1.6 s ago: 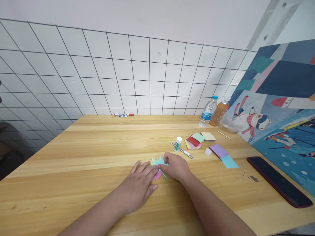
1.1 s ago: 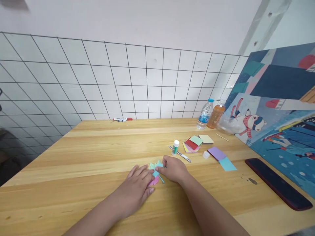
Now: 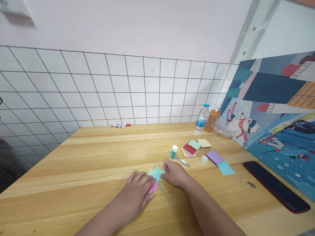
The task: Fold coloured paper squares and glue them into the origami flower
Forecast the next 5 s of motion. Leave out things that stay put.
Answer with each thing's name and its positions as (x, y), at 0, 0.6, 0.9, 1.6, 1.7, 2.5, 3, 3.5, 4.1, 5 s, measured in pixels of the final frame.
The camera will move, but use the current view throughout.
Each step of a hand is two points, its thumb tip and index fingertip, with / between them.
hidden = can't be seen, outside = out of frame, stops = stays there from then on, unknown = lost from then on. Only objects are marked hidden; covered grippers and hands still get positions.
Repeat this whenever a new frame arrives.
green, blue and pink origami flower: (156, 178) (154, 178) (155, 179) (146, 173) (144, 174) (141, 179) (144, 171) (145, 170) (145, 170) (156, 159)
left hand: (152, 194)/(159, 183) (145, 173)/(149, 165) (137, 160)/(140, 160) (130, 163)/(142, 152) (129, 172)/(146, 156) (138, 182)/(139, 177) (143, 168)/(144, 167) (145, 169)/(143, 169) (147, 169)/(141, 160) (154, 180)/(155, 175)
right hand: (161, 175)/(165, 171) (162, 187)/(166, 186) (169, 180)/(168, 184) (154, 179)/(157, 182) (152, 181)/(156, 183) (149, 190)/(152, 191) (148, 184)/(146, 184) (145, 186)/(146, 190) (144, 184)/(146, 183) (159, 160)/(162, 165)

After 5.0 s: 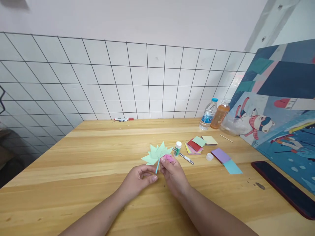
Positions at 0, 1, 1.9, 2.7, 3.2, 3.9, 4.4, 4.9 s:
green, blue and pink origami flower: (158, 155) (153, 158) (149, 168) (156, 157) (157, 155) (156, 177) (157, 170) (156, 170)
left hand: (157, 177)/(157, 172) (155, 173)/(154, 175) (156, 175)/(154, 176) (156, 173)/(154, 175) (153, 170)/(152, 173) (155, 173)/(155, 176) (152, 176)/(156, 172) (153, 176)/(155, 168)
right hand: (162, 158)/(165, 163) (163, 159)/(164, 153) (155, 165)/(157, 158) (159, 160)/(160, 158) (163, 157)/(162, 156) (153, 170)/(147, 166) (175, 168)/(169, 165) (171, 167)/(169, 169)

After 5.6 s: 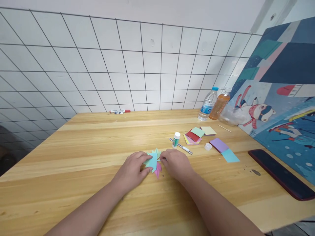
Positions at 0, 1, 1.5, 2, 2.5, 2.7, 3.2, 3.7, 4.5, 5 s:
green, blue and pink origami flower: (154, 162) (155, 162) (156, 162) (157, 162) (156, 162) (152, 162) (153, 157) (149, 161) (130, 123) (141, 121)
left hand: (150, 167)/(153, 158) (154, 169)/(158, 165) (154, 172)/(160, 165) (155, 172)/(161, 160) (157, 180)/(162, 159) (143, 160)/(144, 141) (135, 164)/(149, 142) (146, 161)/(151, 160) (134, 123)/(129, 121) (144, 120)/(137, 117)
right hand: (163, 158)/(162, 161) (162, 160)/(161, 160) (163, 161)/(161, 159) (163, 161)/(161, 159) (165, 158)/(163, 161) (165, 158)/(163, 161) (157, 165)/(158, 166) (151, 173)/(153, 171) (150, 171)/(144, 164) (150, 168)/(143, 162)

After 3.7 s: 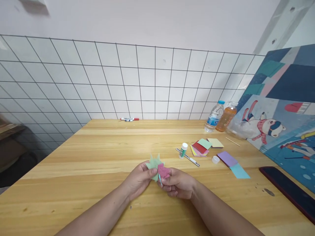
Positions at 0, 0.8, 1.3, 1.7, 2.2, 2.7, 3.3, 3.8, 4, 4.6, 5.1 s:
green, blue and pink origami flower: (157, 169) (139, 131) (149, 129) (145, 129) stops
light green paper square: (205, 144) (205, 144) (205, 144) (205, 144) (205, 144) (205, 144) (205, 144) (205, 144) (205, 144) (200, 145) (198, 147)
left hand: (157, 170)/(161, 169) (145, 131)/(139, 129) (152, 128)/(146, 125) (147, 129)/(144, 129) (152, 138)/(154, 137) (150, 135)/(151, 135) (145, 144)/(144, 140) (148, 164)/(148, 154) (148, 166)/(148, 155) stops
right hand: (161, 181)/(162, 180) (158, 180)/(152, 173) (158, 177)/(151, 171) (157, 176)/(150, 171) (157, 177)/(151, 172) (158, 176)/(151, 172) (161, 176)/(158, 177) (208, 144)/(205, 143) (200, 147)/(202, 139) (198, 151)/(194, 151) (196, 153)/(197, 156)

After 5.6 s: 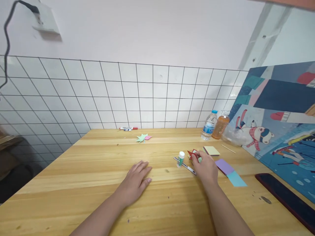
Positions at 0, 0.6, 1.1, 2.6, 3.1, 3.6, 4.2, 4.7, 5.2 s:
red paper square: (193, 155) (163, 170) (154, 178) (157, 178) (156, 179) (156, 179) (158, 178) (157, 179) (156, 176)
left hand: (149, 179)/(152, 169) (144, 169)/(160, 178) (153, 174)/(156, 178) (159, 181)/(155, 190) (158, 181)/(154, 192) (159, 181)/(154, 191) (159, 183)/(155, 191) (158, 183)/(153, 191) (155, 180)/(148, 189)
right hand: (194, 155)/(194, 157) (172, 174)/(167, 175) (164, 179)/(158, 180) (159, 179)/(160, 181) (159, 179)/(161, 181) (159, 178)/(161, 181) (158, 182)/(159, 180) (159, 183)/(161, 184) (164, 178)/(165, 180)

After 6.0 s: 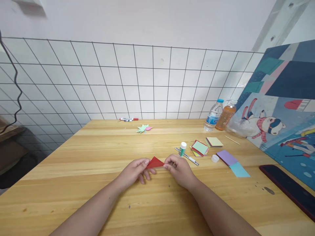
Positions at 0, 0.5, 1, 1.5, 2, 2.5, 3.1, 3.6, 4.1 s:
left hand: (149, 159)/(154, 163) (153, 167)/(155, 164) (155, 165)/(154, 173) (156, 169)/(157, 175) (157, 170)/(157, 176) (157, 166)/(158, 176) (158, 169)/(158, 176) (155, 162)/(156, 173) (158, 170)/(155, 176)
right hand: (165, 164)/(166, 167) (165, 164)/(165, 166) (164, 170)/(160, 157) (159, 170)/(157, 170) (160, 166)/(161, 167) stops

